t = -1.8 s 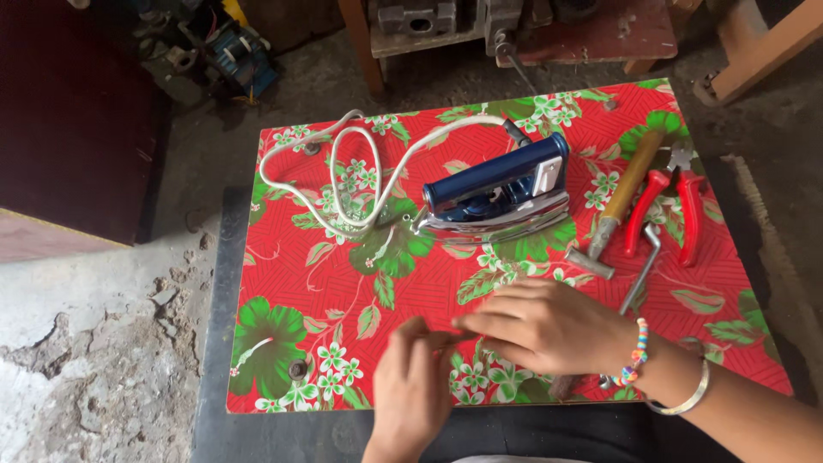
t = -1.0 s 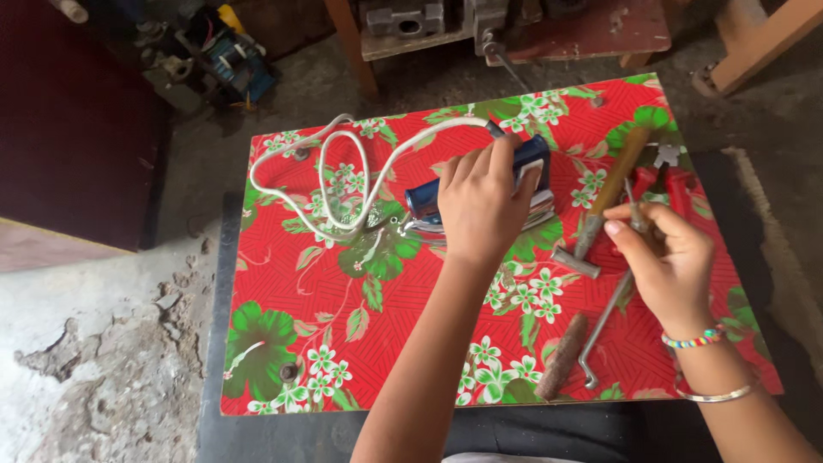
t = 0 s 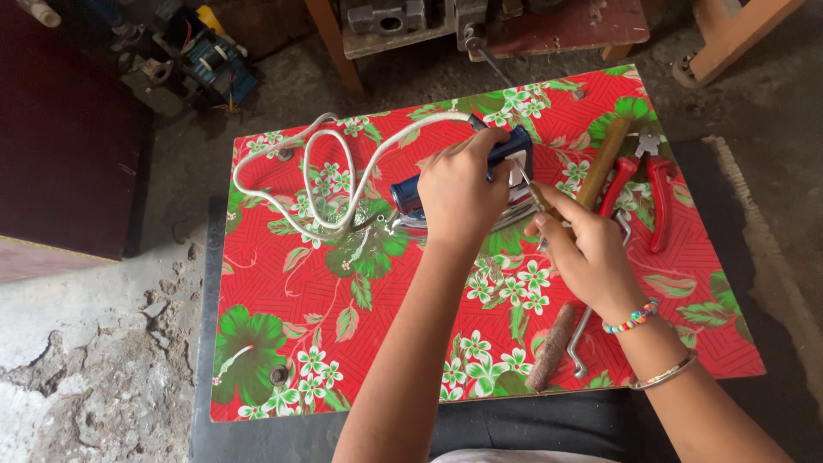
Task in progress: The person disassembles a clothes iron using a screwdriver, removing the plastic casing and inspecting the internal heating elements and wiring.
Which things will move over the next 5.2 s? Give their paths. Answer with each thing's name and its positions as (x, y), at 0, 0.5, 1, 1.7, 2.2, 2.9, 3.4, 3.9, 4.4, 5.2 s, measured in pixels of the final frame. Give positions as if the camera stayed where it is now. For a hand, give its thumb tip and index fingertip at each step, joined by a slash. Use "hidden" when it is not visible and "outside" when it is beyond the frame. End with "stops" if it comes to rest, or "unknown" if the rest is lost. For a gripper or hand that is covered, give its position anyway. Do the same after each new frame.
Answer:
screwdriver with olive-brown handle: (543, 202) (540, 197) (550, 200) (547, 194) (549, 198) (560, 196) (557, 195) (556, 196) (553, 192) (549, 201)
right hand: (541, 220)/(534, 189) (543, 211)/(538, 187) (548, 201)/(547, 191) (545, 200)/(542, 189) (541, 216)/(553, 195) (554, 203)/(562, 188) (549, 205)/(560, 185) (546, 202)/(554, 191) (546, 200)/(552, 183) (549, 193)/(540, 200)

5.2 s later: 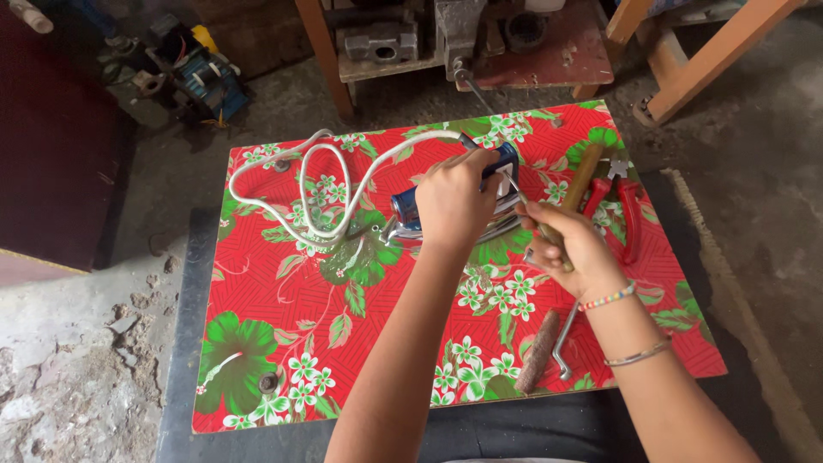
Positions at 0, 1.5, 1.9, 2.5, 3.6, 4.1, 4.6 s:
left hand: (498, 176)/(492, 160) (495, 177)/(491, 165) (495, 178)/(491, 162) (490, 182)/(491, 161) (479, 188)/(489, 157) stops
right hand: (535, 207)/(527, 214) (529, 210)/(536, 200) (536, 203)/(538, 205) (532, 209)/(538, 204) (532, 204)/(537, 208) (530, 209)/(536, 205) (528, 206)/(530, 207)

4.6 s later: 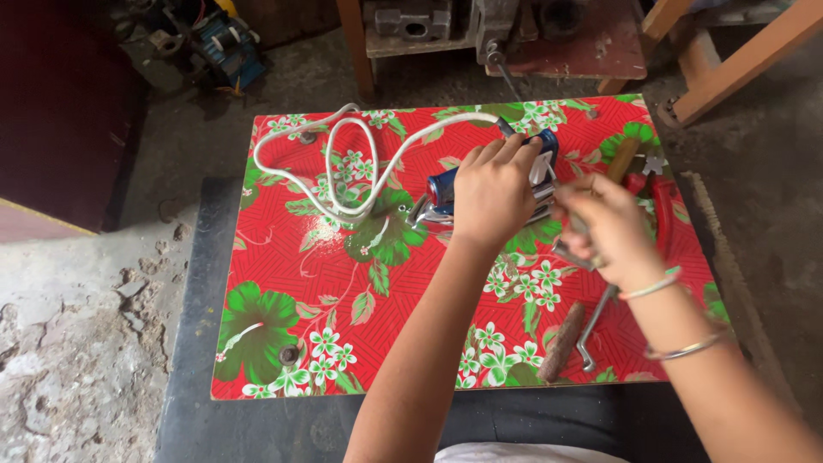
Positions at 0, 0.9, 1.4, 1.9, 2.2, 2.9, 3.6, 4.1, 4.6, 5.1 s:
screwdriver with olive-brown handle: (572, 212) (579, 206) (579, 220) (579, 226) (580, 242) (576, 275) (559, 260) stops
tiny metal screw: hidden hidden hidden (410, 214) (440, 223) (522, 249) (545, 193) (538, 189) stops
left hand: (522, 176)/(533, 139) (497, 226)/(515, 205) (399, 216)/(409, 200) (405, 211)/(408, 208) (398, 207)/(399, 200) (520, 255)/(522, 236) (479, 177)/(482, 163) (475, 179)/(477, 165) stops
right hand: (567, 192)/(568, 194) (570, 208)/(579, 198) (568, 221)/(577, 207) (567, 227)/(578, 214) (562, 243)/(571, 230) (535, 251)/(521, 246) (552, 196)/(549, 188) (548, 193)/(549, 185) (551, 194)/(551, 184) (542, 191)/(552, 186)

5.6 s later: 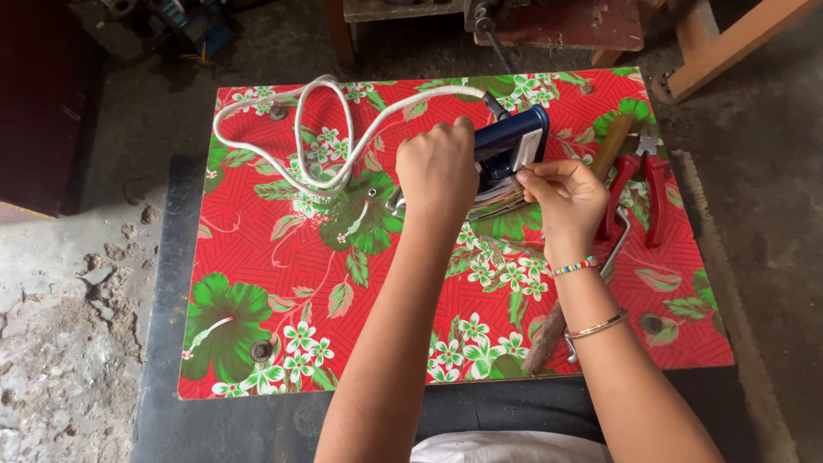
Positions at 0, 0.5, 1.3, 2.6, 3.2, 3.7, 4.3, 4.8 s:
screwdriver with olive-brown handle: (531, 251) (531, 251) (531, 251) (531, 251) (531, 251) (571, 235) (561, 208) (565, 208)
right hand: (525, 174)/(540, 171) (525, 169)/(538, 160) (522, 167)/(541, 154) (525, 167)/(535, 133) (559, 220)/(567, 191) (548, 236)/(558, 226) (560, 215)/(566, 210) (563, 213)/(571, 205)

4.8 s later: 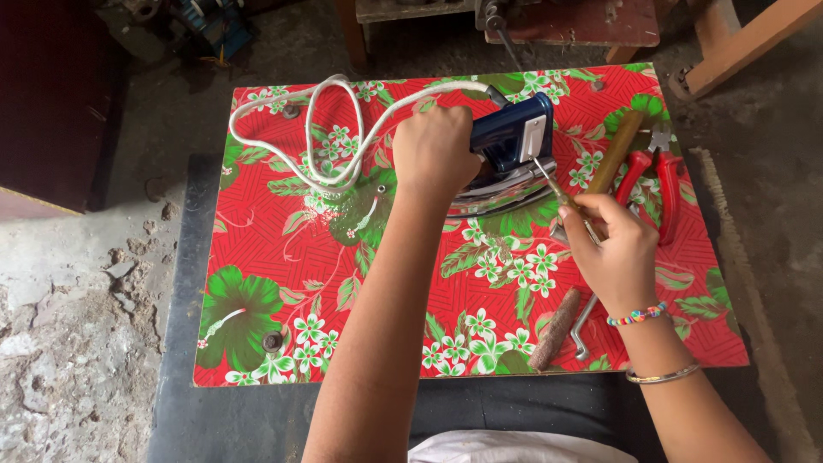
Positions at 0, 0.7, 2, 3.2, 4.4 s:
right hand: (568, 208)/(575, 201) (568, 204)/(575, 196) (555, 208)/(571, 196) (562, 199)/(575, 199) (564, 191)/(571, 189)

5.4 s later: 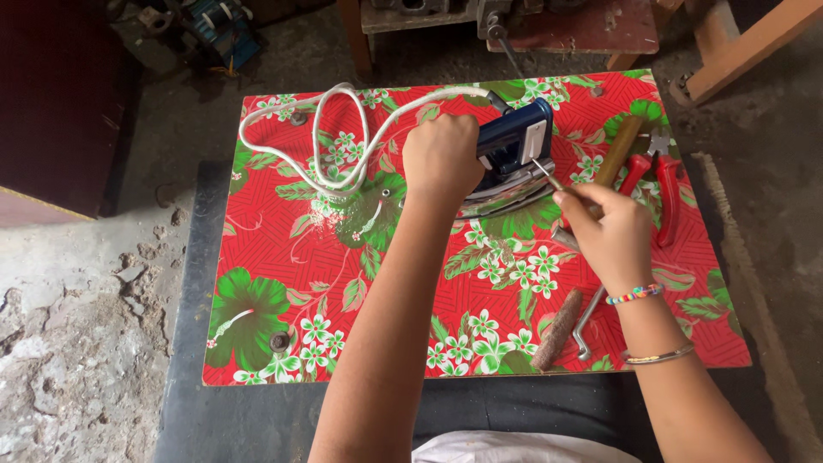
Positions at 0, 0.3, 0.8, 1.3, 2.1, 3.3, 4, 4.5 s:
blue and chrome clothes iron with white cord: (489, 159) (490, 161) (487, 163) (484, 160) (486, 158) (492, 171) (481, 180) (482, 178)
screwdriver with olive-brown handle: (567, 193) (573, 194) (563, 194) (563, 197) (562, 185) (609, 181) hidden hidden
left hand: (465, 162)/(463, 148) (465, 162)/(463, 149) (464, 159)/(462, 147) (465, 157)/(463, 147) (466, 159)/(465, 148) (471, 166)/(469, 151) (451, 227)/(402, 164) (445, 228)/(401, 181)
right hand: (561, 197)/(565, 198) (563, 197)/(574, 182) (556, 196)/(563, 185) (572, 188)/(554, 194) (556, 191)/(559, 182) (560, 194)/(568, 166) (482, 182)/(468, 137) (496, 168)/(483, 150)

